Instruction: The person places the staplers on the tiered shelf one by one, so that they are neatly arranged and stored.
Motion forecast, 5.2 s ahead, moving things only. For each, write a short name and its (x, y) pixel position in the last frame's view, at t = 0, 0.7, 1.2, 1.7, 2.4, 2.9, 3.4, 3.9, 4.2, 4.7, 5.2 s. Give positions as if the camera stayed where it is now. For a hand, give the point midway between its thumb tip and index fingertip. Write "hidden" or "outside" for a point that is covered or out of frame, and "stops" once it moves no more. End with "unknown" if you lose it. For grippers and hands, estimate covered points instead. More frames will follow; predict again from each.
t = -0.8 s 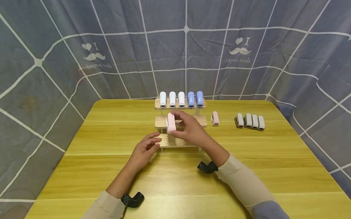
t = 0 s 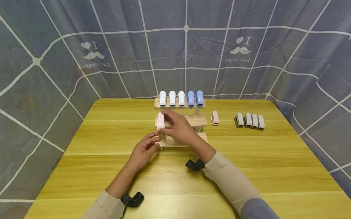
right hand: (157, 121) (157, 121) (157, 120) (157, 119) (161, 118) (186, 105) (209, 100) (212, 112) (214, 113) (213, 116) (213, 116)

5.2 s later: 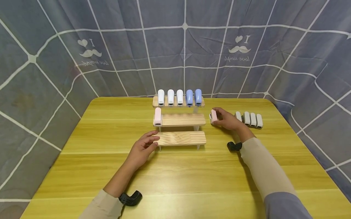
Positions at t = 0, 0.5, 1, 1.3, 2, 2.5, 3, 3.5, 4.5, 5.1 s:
pink mini stapler: (213, 117) (213, 117) (214, 117) (214, 116) (215, 113) (213, 114) (200, 117) (188, 119) (169, 120) (168, 119)
right hand: (211, 115) (211, 116) (211, 116) (212, 115) (213, 112) (209, 113) (196, 116) (184, 119) (166, 119) (165, 119)

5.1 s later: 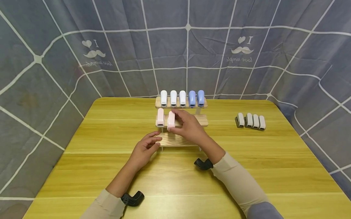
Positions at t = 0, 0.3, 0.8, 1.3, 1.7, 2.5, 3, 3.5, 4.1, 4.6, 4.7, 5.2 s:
right hand: (168, 119) (168, 119) (168, 118) (169, 118) (169, 118) (169, 117) (168, 117) (168, 117) (168, 118) (182, 120) (188, 121) (223, 121)

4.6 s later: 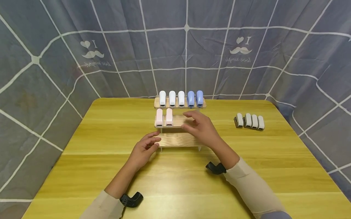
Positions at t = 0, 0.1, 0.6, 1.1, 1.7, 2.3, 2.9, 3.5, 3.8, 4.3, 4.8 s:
grey-white mini stapler: (239, 120) (239, 120) (239, 120) (239, 120) (239, 120) (239, 120) (239, 120) (238, 121) (236, 120) (231, 119) (222, 118)
right hand: (181, 121) (187, 121) (221, 121) (236, 119) (238, 118) (238, 119) (237, 119) (237, 121) (234, 120) (229, 118) (220, 117)

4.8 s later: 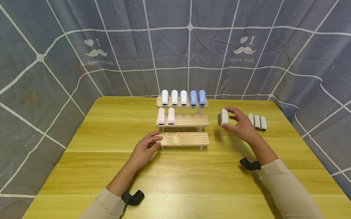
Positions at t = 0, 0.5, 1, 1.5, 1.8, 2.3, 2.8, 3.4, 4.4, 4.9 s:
grey-white mini stapler: (224, 117) (214, 117) (203, 118) (193, 119) (187, 119) (182, 119) (182, 118) stops
right hand: (222, 117) (212, 117) (201, 118) (190, 119) (184, 119) (179, 120) (179, 118) (179, 117) (179, 117) (188, 121)

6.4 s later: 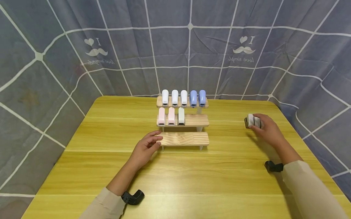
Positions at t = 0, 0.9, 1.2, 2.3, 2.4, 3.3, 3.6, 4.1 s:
grey-white mini stapler: (250, 120) (250, 120) (250, 120) (247, 118) (246, 117) (234, 118) (230, 117) (223, 119)
right hand: (251, 121) (250, 120) (249, 120) (245, 117) (245, 117) (232, 118) (228, 117) (221, 119)

